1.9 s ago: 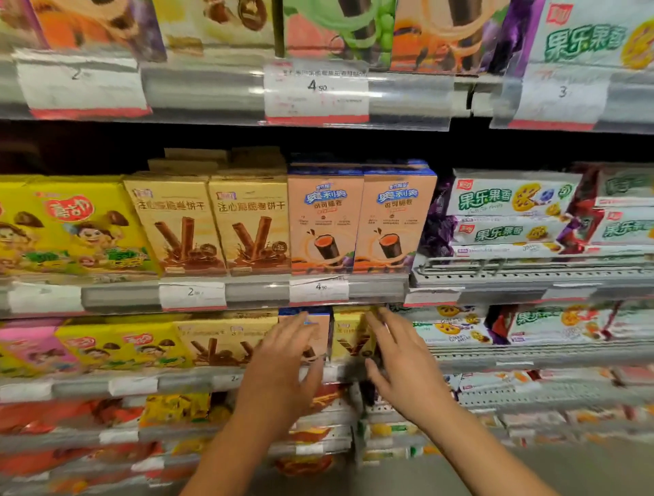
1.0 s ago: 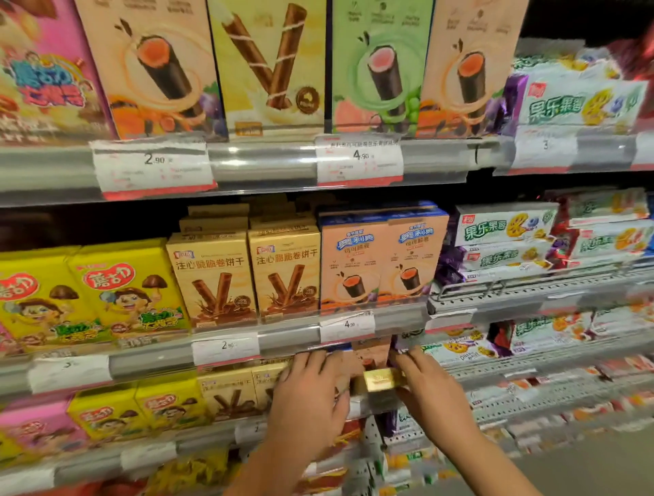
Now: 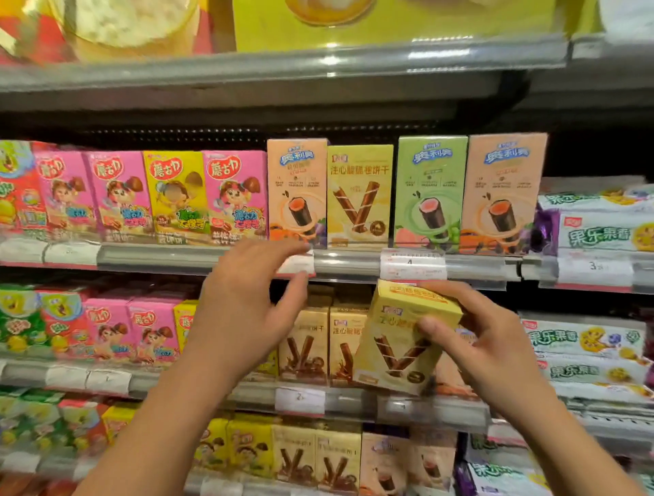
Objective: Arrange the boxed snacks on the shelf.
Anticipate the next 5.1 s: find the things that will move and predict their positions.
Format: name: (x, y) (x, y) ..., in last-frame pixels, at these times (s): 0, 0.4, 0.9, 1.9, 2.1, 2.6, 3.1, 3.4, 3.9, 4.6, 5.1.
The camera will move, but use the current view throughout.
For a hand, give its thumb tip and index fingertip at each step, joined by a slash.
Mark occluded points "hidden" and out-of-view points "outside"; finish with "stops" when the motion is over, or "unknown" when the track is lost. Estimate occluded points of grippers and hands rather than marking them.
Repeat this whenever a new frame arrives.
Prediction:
pale yellow wafer roll box: (404, 337) (379, 288) (386, 295) (351, 229) (319, 180) (295, 183) (305, 196) (308, 200) (296, 224) stops
peach Oreo roll box with blue top: (297, 192) (297, 192) (302, 200) (224, 332) (232, 333) (235, 322) (234, 321) (236, 320) (239, 320) (327, 418) outside
left hand: (299, 276)/(304, 248) (293, 180)/(296, 155) (306, 173)/(300, 138) (237, 316)/(237, 280) (243, 318)/(241, 285) (240, 316)/(239, 288) (240, 316)/(238, 286) (242, 313)/(242, 282) (242, 317)/(239, 283) (331, 412)/(338, 360) (330, 444)/(331, 408)
right hand: (425, 323)/(421, 296) (398, 254)/(397, 234) (407, 265)/(403, 238) (360, 196)/(350, 169) (313, 144)/(307, 113) (273, 154)/(279, 123) (281, 169)/(293, 141) (301, 166)/(299, 140) (310, 220)/(306, 209) (320, 427)/(345, 364) outside/(465, 470)

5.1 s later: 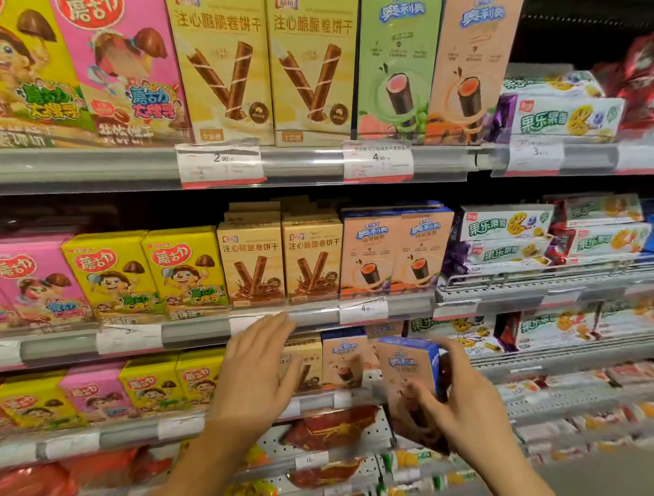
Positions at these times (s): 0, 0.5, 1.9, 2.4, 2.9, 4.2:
peach Oreo roll box with blue top: (413, 392) (429, 373) (388, 353) (386, 354) stops
left hand: (301, 355)/(294, 324) (290, 358)/(293, 318) (283, 357)/(289, 319) (283, 358)/(289, 319) (282, 358)/(289, 320) (145, 408)/(148, 386)
right hand: (411, 387)/(425, 347) (435, 371)/(433, 351) (401, 347)/(392, 331) (403, 350)/(395, 332) (402, 341)/(395, 328) (310, 387)/(308, 338)

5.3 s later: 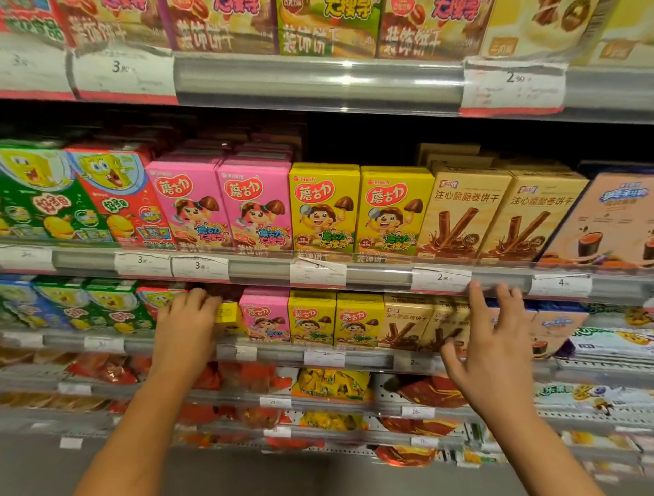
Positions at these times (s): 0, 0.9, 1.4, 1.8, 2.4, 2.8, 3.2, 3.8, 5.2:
yellow mushroom biscuit box: (225, 315) (268, 260) (240, 234) (234, 240) (303, 221) (323, 301) (333, 219) (378, 242) outside
pink mushroom biscuit box: (434, 27) (434, 27) (434, 27) outside (490, 43) (413, 313) (357, 308) (330, 322) (305, 205)
left hand: (200, 348)/(208, 313) (277, 255)/(260, 218) (228, 229)/(220, 202) (213, 229)/(208, 196) (308, 192)/(282, 156) (341, 229)/(338, 202) (346, 258)/(336, 202) (321, 294)/(325, 201) (300, 161)/(284, 123)
right hand: (450, 341)/(477, 289) (456, 340)/(494, 276) outside outside outside (436, 251)/(415, 219) (365, 264)/(370, 191) (319, 328)/(332, 200) outside

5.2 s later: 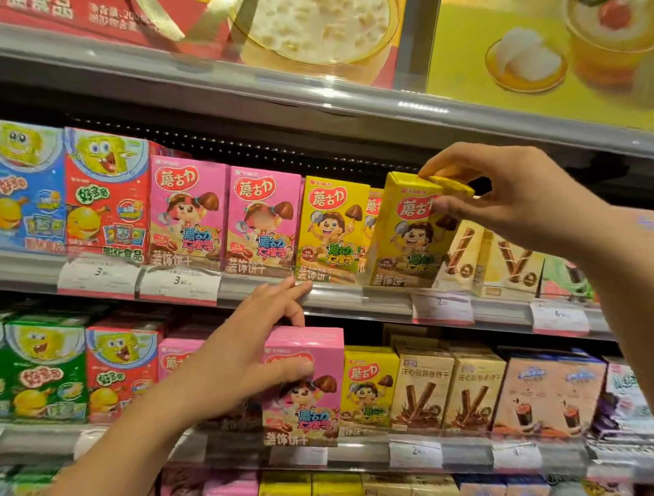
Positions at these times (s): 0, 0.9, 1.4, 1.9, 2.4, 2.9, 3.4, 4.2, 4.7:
yellow mushroom biscuit box: (417, 233) (399, 235) (396, 238) (396, 243) (396, 243) hidden hidden hidden hidden
pink mushroom biscuit box: (302, 387) (302, 387) (306, 388) (267, 484) outside outside outside outside outside
left hand: (316, 366)/(301, 333) (317, 364)/(303, 333) (321, 361)/(304, 332) (286, 458)/(271, 412) (74, 489)/(84, 449) outside/(93, 449) outside/(92, 448) stops
right hand: (437, 205)/(423, 176) (410, 199)/(403, 181) (406, 216)/(397, 198) (291, 465)/(288, 415) outside outside outside outside/(199, 484) outside/(187, 480)

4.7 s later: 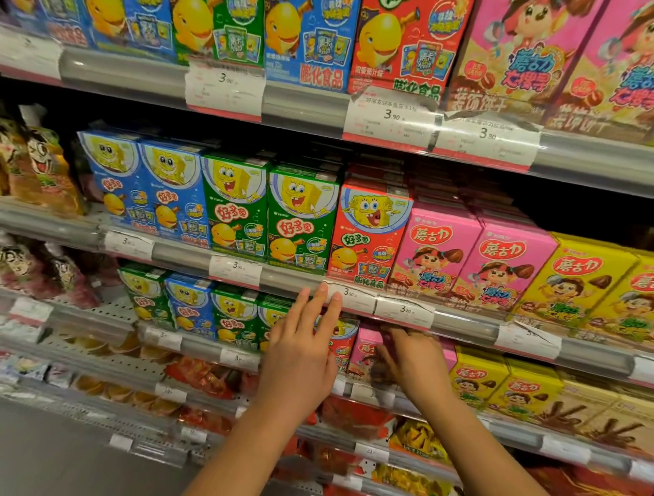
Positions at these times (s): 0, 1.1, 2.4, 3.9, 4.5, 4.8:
pink mushroom biscuit box: (370, 353) (350, 359) (344, 337) stops
green SpongeBob snack box: (146, 295) (146, 295) (146, 295) (130, 273) (226, 184) (224, 183)
left hand: (331, 355)/(332, 296) (330, 359)/(332, 295) (288, 351)/(302, 314) (112, 288)/(99, 249) (205, 170)/(215, 129) (199, 161)/(208, 126)
right hand: (380, 346)/(385, 335) (346, 335)/(358, 330) (344, 349)/(375, 312) (345, 329)/(373, 288) (406, 36)/(412, 2) outside

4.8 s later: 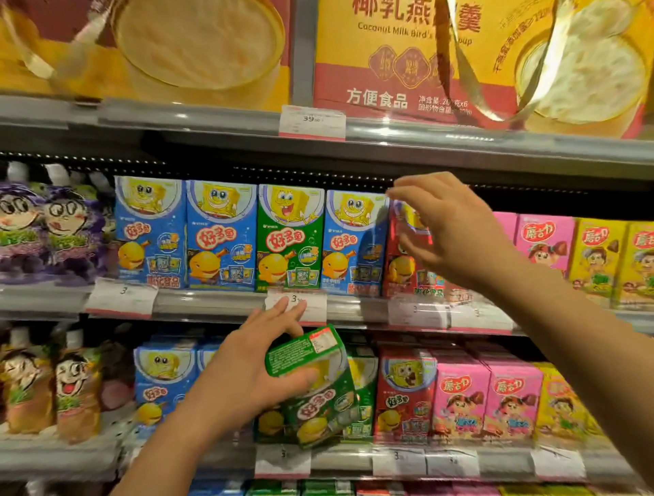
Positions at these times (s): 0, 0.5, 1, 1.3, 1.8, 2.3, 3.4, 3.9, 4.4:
green SpongeBob snack box: (315, 387) (307, 390) (310, 417) (318, 493) (372, 460) (415, 477) (382, 248) (360, 232) (353, 234)
blue SpongeBob snack box: (354, 243) (354, 244) (431, 292) (437, 488) outside outside (287, 395) stops
left hand: (317, 381)/(307, 346) (307, 382)/(299, 341) (286, 386)/(285, 352) (304, 420)/(296, 405) outside/(352, 437) outside/(368, 457) (318, 361)/(304, 309) unknown
right hand: (402, 227)/(394, 196) (374, 229)/(389, 196) (465, 241)/(479, 219) (459, 407)/(453, 392) outside/(413, 462) (424, 470)/(413, 442) (411, 211)/(416, 189) (389, 202)/(400, 188) (378, 206)/(385, 190)

